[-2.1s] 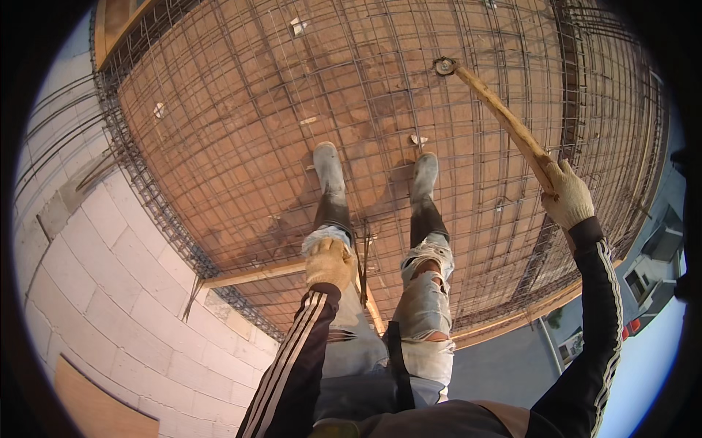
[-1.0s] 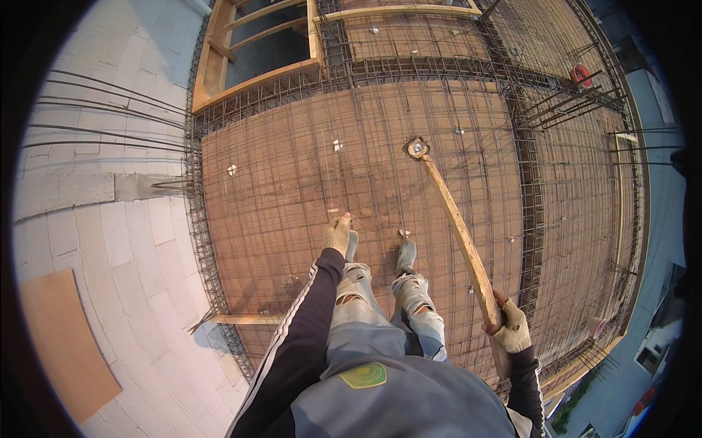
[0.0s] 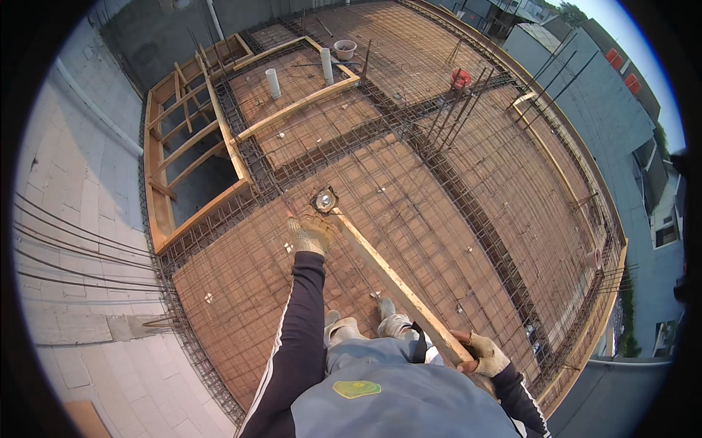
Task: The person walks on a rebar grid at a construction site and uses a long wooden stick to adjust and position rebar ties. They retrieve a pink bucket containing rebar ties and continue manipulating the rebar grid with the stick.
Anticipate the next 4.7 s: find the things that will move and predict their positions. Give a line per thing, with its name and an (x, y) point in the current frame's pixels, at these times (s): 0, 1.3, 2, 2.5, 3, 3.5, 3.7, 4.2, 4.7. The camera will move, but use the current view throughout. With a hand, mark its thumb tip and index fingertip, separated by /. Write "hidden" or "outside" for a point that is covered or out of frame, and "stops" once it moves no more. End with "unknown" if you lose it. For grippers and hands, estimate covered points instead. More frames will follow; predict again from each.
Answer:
long wooden stick with round metal head: (397, 285) (471, 394) (529, 369) (554, 363) (586, 340) (600, 334) (605, 332) (616, 315) (624, 304)
left hand: (285, 212)/(316, 202) (279, 274)/(278, 279) (420, 276)/(410, 276) (426, 294)/(412, 293) (495, 267)/(484, 269) (589, 259)/(581, 257) (577, 266)/(570, 264) (555, 263)/(552, 265) (596, 250)/(592, 250)
right hand: (457, 373)/(452, 335) (436, 423)/(456, 414) (508, 396)/(514, 392) (538, 386)/(537, 383) (579, 354)/(576, 356) (598, 342)/(594, 346) (603, 341)/(600, 344) (615, 322)/(613, 325) (622, 308)/(621, 313)

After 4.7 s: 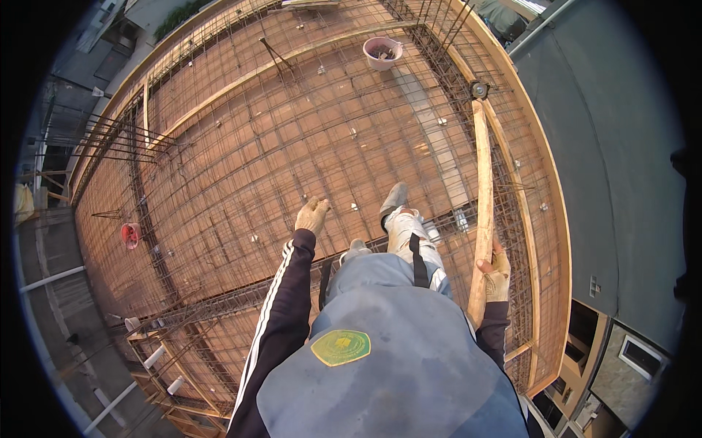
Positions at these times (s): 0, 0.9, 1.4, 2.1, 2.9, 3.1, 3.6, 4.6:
long wooden stick with round metal head: (485, 206) (475, 50) (436, 3) (436, 42) (432, 68) (428, 52) (448, 48) (490, 207)
pink bucket of wire ties: (382, 53) (382, 53) (382, 53) (382, 53) (382, 53) (383, 55) (342, 39) (363, 38)
left hand: (325, 203)/(322, 210) (340, 147)/(342, 155) (327, 68)/(327, 76) (393, 49)/(389, 54) (404, 56)/(399, 56) (383, 41)/(382, 44) (337, 17)/(334, 22) (367, 6)/(362, 13)
right hand: (479, 261)/(492, 235) (489, 78)/(488, 71) (443, 13)/(448, 16) (439, 37)/(448, 50) (437, 55)/(444, 70) (436, 48)/(443, 59) (438, 49)/(451, 61) (461, 190)/(465, 211)

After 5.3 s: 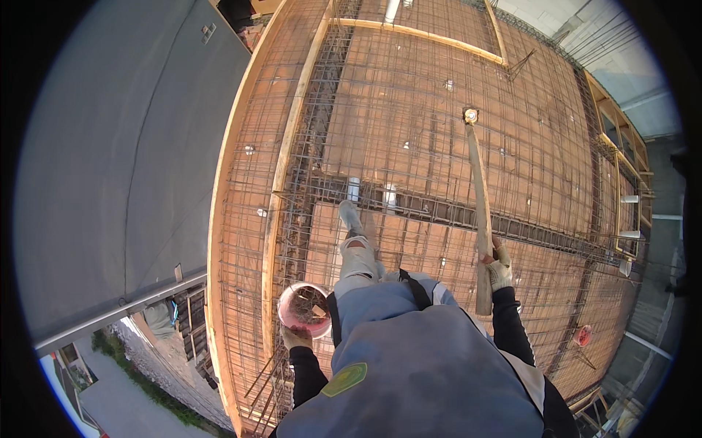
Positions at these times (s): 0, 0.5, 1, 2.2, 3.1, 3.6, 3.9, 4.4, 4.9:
long wooden stick with round metal head: (482, 206) (497, 166) (503, 160) (547, 104) (566, 97) (588, 103) (594, 102) (602, 98) (606, 100)
pink bucket of wire ties: (306, 310) (293, 239) (297, 157) (373, 78) (437, 29) (474, 33) (478, 42) (489, 32) (531, 28)
left hand: (279, 328)/(292, 329) (265, 236)/(275, 243) (275, 148)/(281, 158) (352, 59)/(360, 66) (428, 11)/(428, 16) (462, 12)/(465, 17) (469, 20)/(472, 26) (483, 17)/(485, 20) (528, 18)/(526, 20)
right hand: (482, 257)/(491, 234) (483, 213)/(496, 200) (484, 198)/(497, 194) (538, 113)/(543, 121) (556, 94)/(561, 106) (581, 101)/(584, 111) (589, 99)/(591, 109) (598, 91)/(599, 102) (601, 90)/(603, 102)

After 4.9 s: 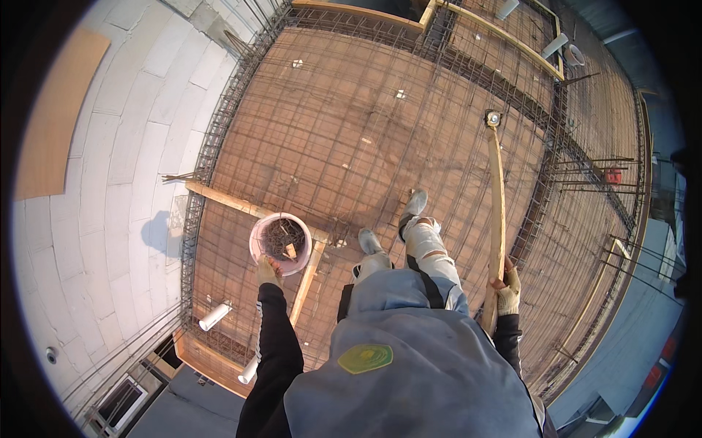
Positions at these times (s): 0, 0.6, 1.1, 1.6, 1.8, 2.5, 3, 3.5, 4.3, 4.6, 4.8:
long wooden stick with round metal head: (498, 216) (506, 160) (470, 153) (457, 149) (453, 149) (418, 141) (403, 139) (401, 149) (385, 142) (384, 145) (383, 149)
pink bucket of wire ties: (281, 243) (326, 163) (342, 130) stops
left hand: (262, 255)/(268, 260) (299, 163)/(305, 169) (329, 133)/(333, 138) (308, 149)/(307, 153) (330, 160)/(327, 163) (400, 122)/(403, 124) (405, 130)/(403, 130) (339, 122)/(339, 122) (340, 119)/(348, 118) (342, 120)/(347, 121) (340, 124)/(344, 124)
right hand: (494, 279)/(503, 256) (522, 208)/(523, 196) (489, 186)/(492, 181) (476, 180)/(478, 178) (475, 177)/(477, 180) (456, 181)/(454, 162) (436, 171)/(432, 155) (441, 167)/(436, 153) (426, 152)/(419, 140) (426, 155)/(418, 145) (425, 160)/(418, 150)

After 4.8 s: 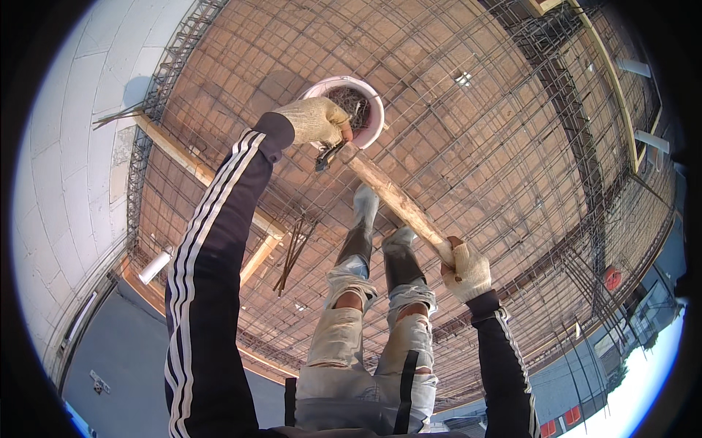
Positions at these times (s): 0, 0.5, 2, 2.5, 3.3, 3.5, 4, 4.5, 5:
long wooden stick with round metal head: (397, 201) (401, 201) (401, 188) (398, 187) (406, 191) (405, 190) (402, 191) stops
left hand: (335, 140)/(344, 139) (344, 128)/(349, 124) (349, 123)/(357, 126) (343, 131)/(351, 130) (326, 108)/(327, 103) (333, 107)/(330, 105) (345, 116)/(346, 119) (353, 127)/(360, 132) (342, 128)/(352, 129)
right hand: (449, 264)/(449, 241) (441, 267)/(445, 245) (431, 248)/(436, 225) (430, 248)/(435, 224) (434, 250)/(439, 229) (432, 249)/(437, 229) (434, 250)/(438, 229) (432, 249)/(435, 228) (428, 257)/(435, 233)

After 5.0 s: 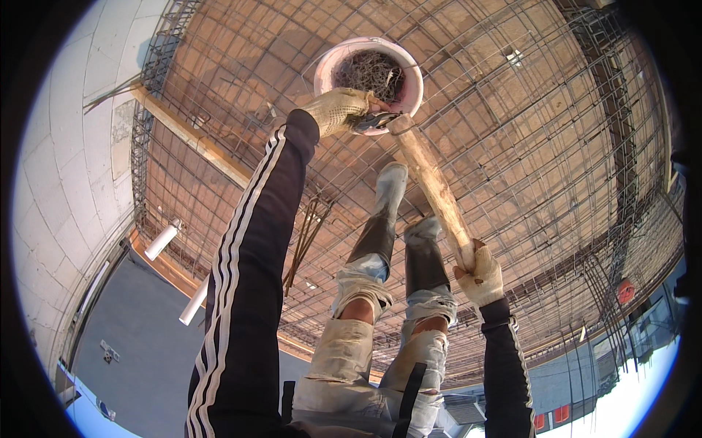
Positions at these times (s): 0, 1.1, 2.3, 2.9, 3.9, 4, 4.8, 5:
long wooden stick with round metal head: (434, 188) (460, 213) (454, 213) (454, 214) (462, 239) stops
left hand: (369, 103)/(382, 105) (346, 87)/(352, 85) (340, 88)/(340, 84) (347, 92)/(346, 82) (385, 125)/(394, 113) (383, 123)/(391, 113) (342, 87)/(340, 77) (366, 106)/(365, 88)
right hand: (459, 269)/(470, 241) (458, 282)/(469, 260) (452, 284)/(466, 261) (451, 287)/(467, 259) (466, 322)/(473, 288) (466, 321)/(473, 287) (463, 313)/(471, 283) (460, 312)/(469, 284)

